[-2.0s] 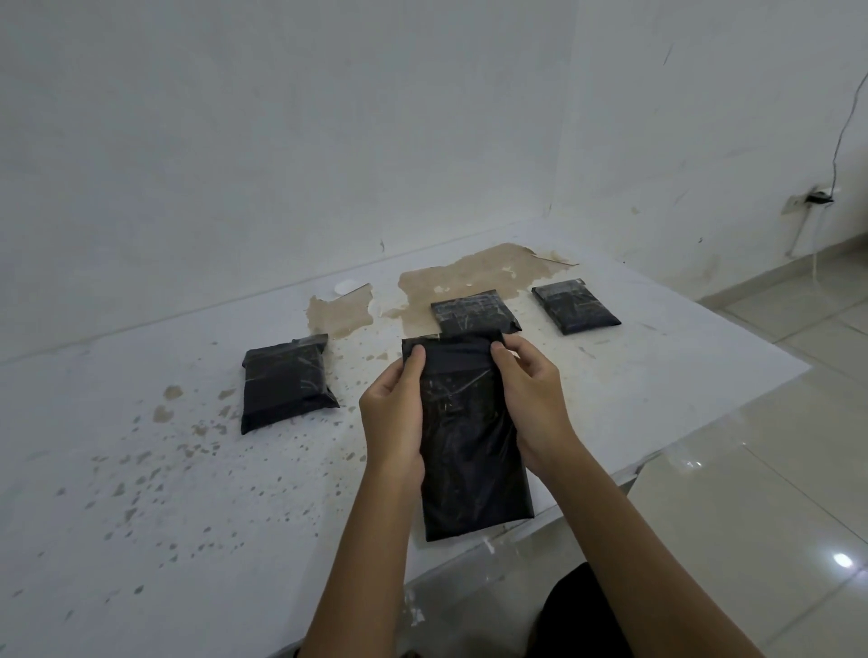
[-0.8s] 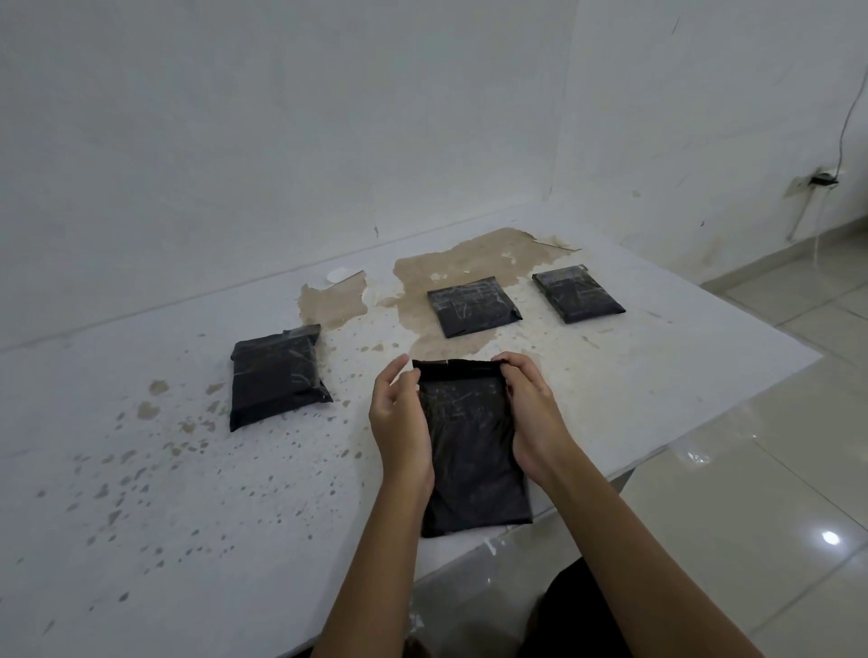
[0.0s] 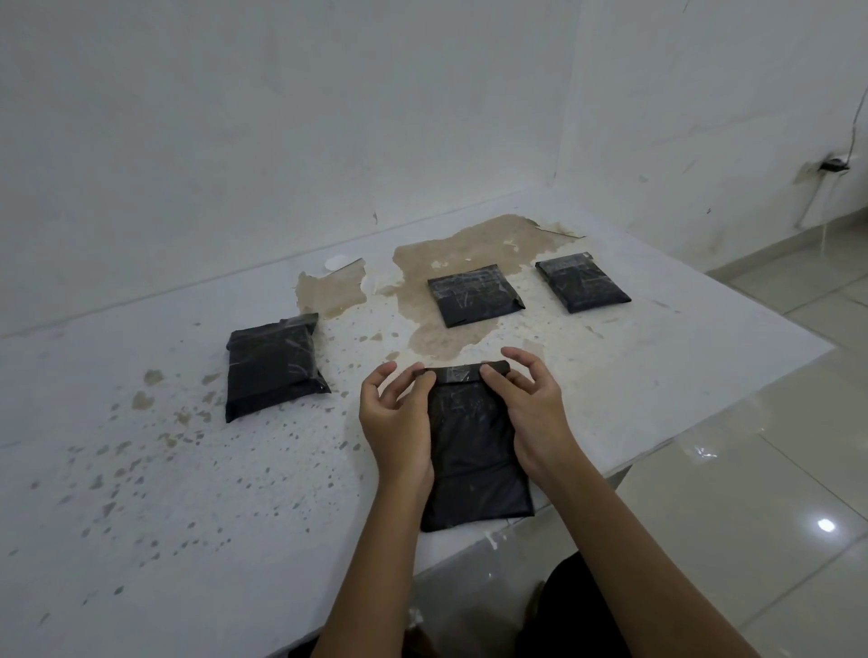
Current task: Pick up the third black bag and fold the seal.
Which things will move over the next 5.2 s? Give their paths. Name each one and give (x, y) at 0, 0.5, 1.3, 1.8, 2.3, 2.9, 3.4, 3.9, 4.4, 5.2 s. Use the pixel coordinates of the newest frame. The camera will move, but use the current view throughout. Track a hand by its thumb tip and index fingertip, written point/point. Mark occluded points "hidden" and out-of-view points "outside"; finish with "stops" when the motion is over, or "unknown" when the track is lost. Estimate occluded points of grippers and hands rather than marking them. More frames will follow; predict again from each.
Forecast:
black plastic bag: (473, 446) (473, 428) (474, 429) (473, 428) (474, 429) (470, 430) (472, 422) (469, 426) (505, 405) (512, 404)
left hand: (430, 374)/(399, 362) (436, 355)/(432, 343) (462, 364)/(432, 344) (430, 361)/(431, 346) (432, 348)/(437, 348) (421, 365)/(425, 349) (420, 368)/(446, 349) (459, 390)/(453, 363) (493, 373)/(484, 357) (491, 388)/(474, 352)
right hand: (481, 368)/(493, 350) (491, 355)/(469, 362) (478, 355)/(471, 365) (481, 361)/(473, 362) (479, 360)/(473, 366) (500, 360)/(507, 338) (485, 378)/(470, 353) (478, 383)/(471, 361) (512, 366)/(506, 343) (525, 374)/(524, 344)

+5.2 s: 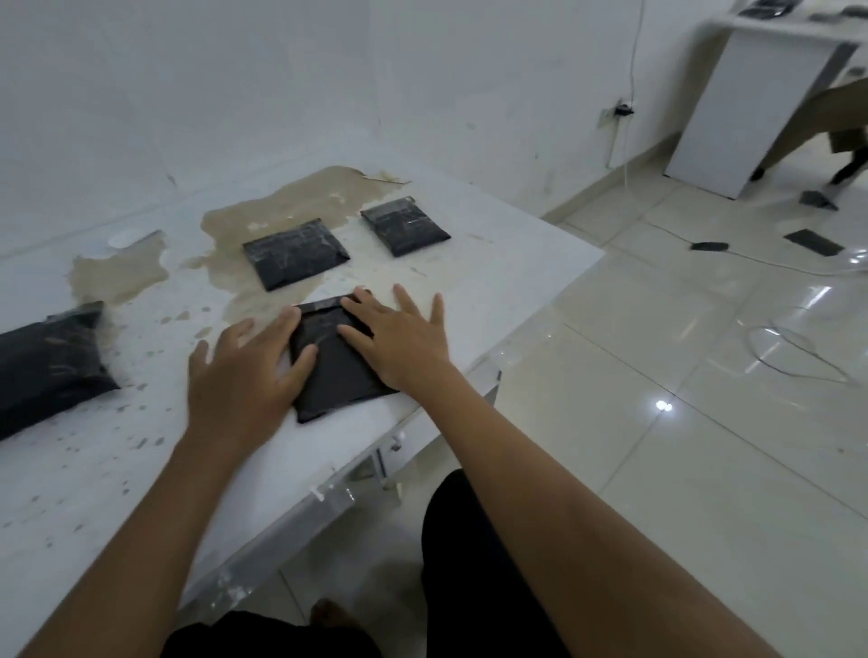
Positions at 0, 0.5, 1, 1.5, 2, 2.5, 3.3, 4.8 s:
left hand: (308, 343)/(290, 310) (336, 322)/(333, 297) (285, 277)/(290, 294) (302, 300)/(295, 299) (279, 313)/(279, 301) (293, 306)/(288, 271) (319, 331)/(310, 312) (376, 328)/(357, 309)
right hand: (343, 322)/(344, 293) (343, 318)/(340, 297) (342, 319)/(341, 297) (349, 317)/(346, 298) (335, 320)/(328, 299) (339, 319)/(327, 300) (344, 320)/(337, 301) (454, 286)/(447, 277)

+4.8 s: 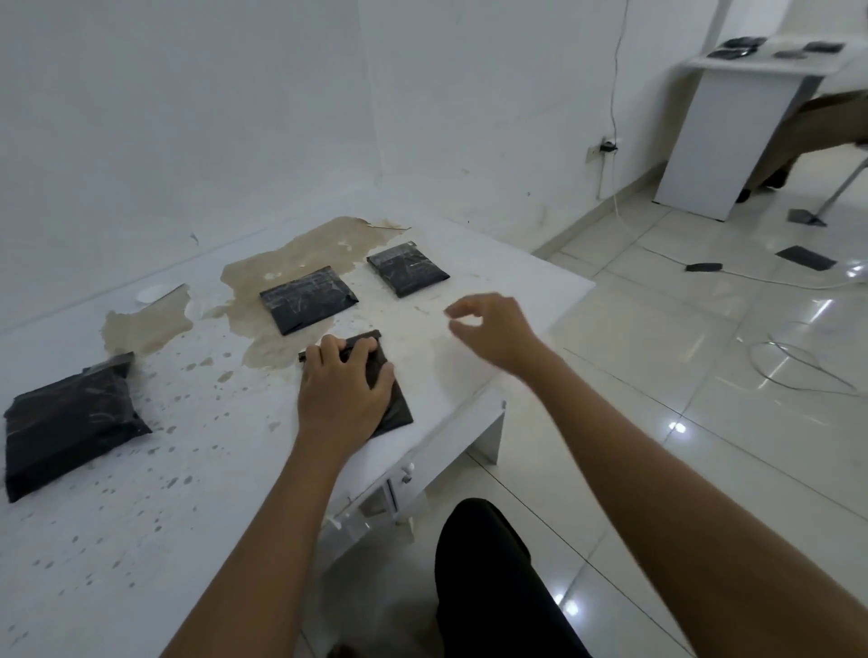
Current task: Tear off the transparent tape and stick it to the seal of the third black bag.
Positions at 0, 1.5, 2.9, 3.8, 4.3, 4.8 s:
transparent tape strip: hidden (529, 344) (318, 267) (340, 326) (330, 328) (327, 341)
left hand: (385, 364)/(367, 348) (386, 366)/(366, 347) (308, 314)/(337, 321) (285, 322)/(304, 336) (280, 317)/(297, 336) (272, 336)/(286, 355)
right hand: (455, 322)/(448, 315) (521, 311)/(524, 317) (323, 221)/(322, 242) (387, 292)/(383, 308) (385, 302)/(381, 317) (376, 311)/(371, 322)

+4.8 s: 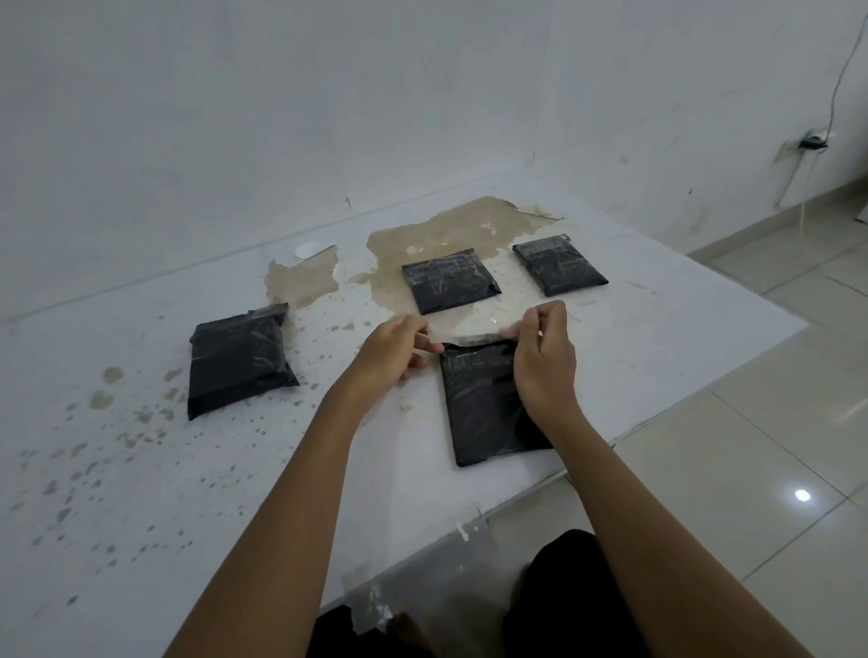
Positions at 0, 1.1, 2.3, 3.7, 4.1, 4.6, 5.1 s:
left hand: (419, 317)/(429, 339) (435, 316)/(444, 335) (431, 318)/(440, 337) (433, 329)/(433, 344) stops
right hand: (532, 312)/(524, 322) (536, 318)/(524, 326) (538, 323)/(529, 337) (541, 335)/(530, 342) stops

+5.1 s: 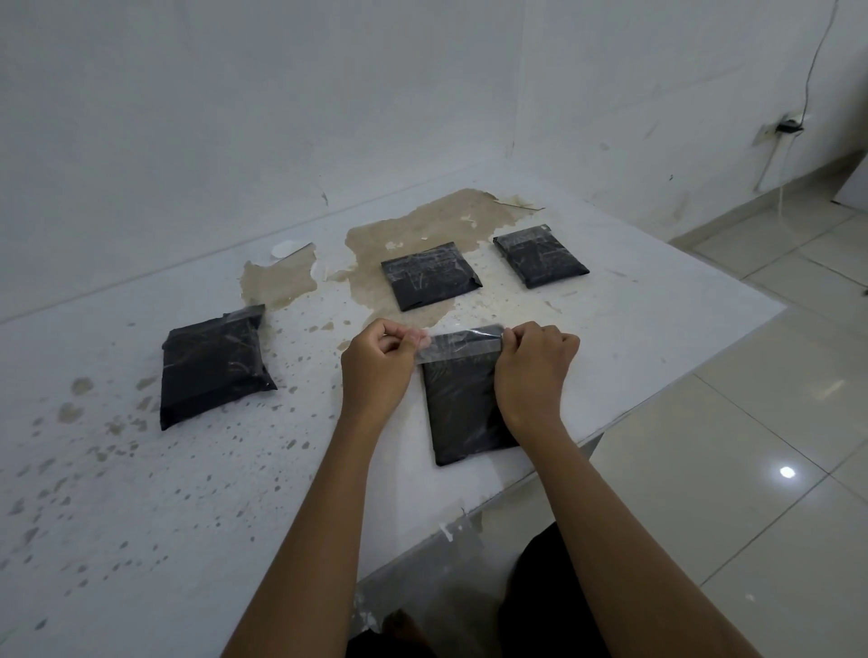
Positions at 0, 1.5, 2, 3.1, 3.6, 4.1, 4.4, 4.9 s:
black plastic bag: (473, 395) (472, 394) (470, 391) (452, 354) (458, 356) stops
transparent tape strip: (460, 345) (458, 345) (454, 336) (456, 282) (460, 280) (456, 275) (458, 278) (457, 287)
left hand: (417, 329)/(413, 341) (409, 329)/(407, 338) (404, 325)/(410, 328) (391, 256)/(406, 260) (389, 251)/(405, 258) (393, 248)/(410, 259) (389, 245)/(424, 264) (337, 256)/(369, 261)
right hand: (518, 324)/(514, 335) (520, 325)/(515, 332) (509, 321)/(503, 331) (531, 275)/(505, 295) (540, 262)/(526, 293) (527, 252)/(498, 275) (529, 256)/(465, 270) (526, 254)/(473, 264)

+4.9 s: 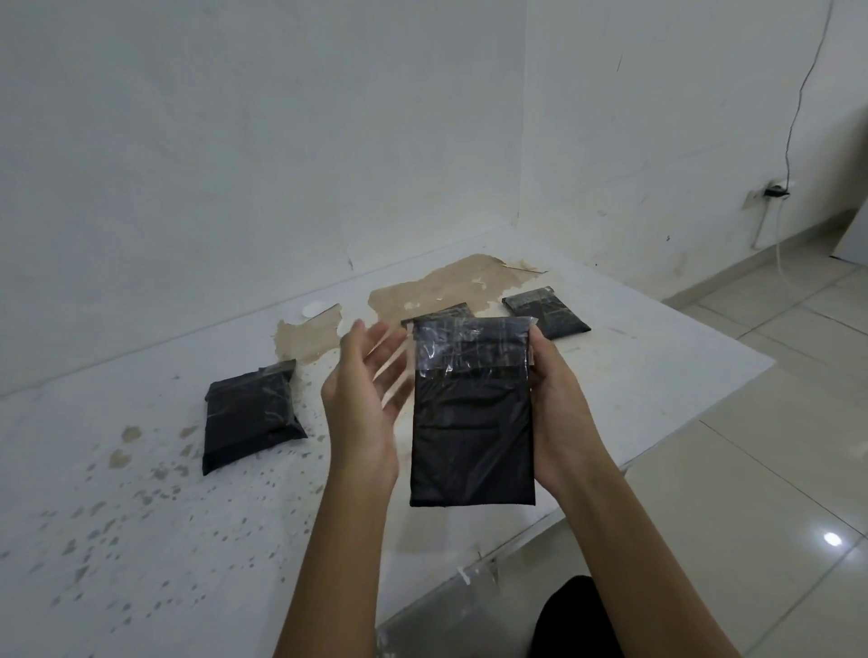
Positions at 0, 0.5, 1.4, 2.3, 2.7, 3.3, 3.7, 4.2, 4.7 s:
black plastic bag: (472, 412) (413, 373) (429, 378) (422, 338) (375, 343) (411, 338) (413, 336) (406, 335) (403, 338)
transparent tape strip: (471, 347) (434, 319) (449, 316) (456, 319) (462, 315) (474, 312) (462, 317) (457, 320) (472, 325)
left hand: (372, 323)/(397, 326) (423, 348)/(397, 326) (428, 304)/(430, 321) (420, 314)/(405, 305) (442, 319)/(417, 293) (458, 319)/(454, 299) (448, 326)/(428, 297) (438, 321)/(418, 308) (444, 335)/(457, 300)
right hand: (528, 320)/(484, 327) (528, 292)/(514, 284) (453, 313)/(450, 300) (447, 318)/(458, 324) (443, 313)/(442, 312) (483, 324)/(472, 324) (489, 328)/(473, 314) (483, 325)/(465, 306) (476, 329)/(458, 320)

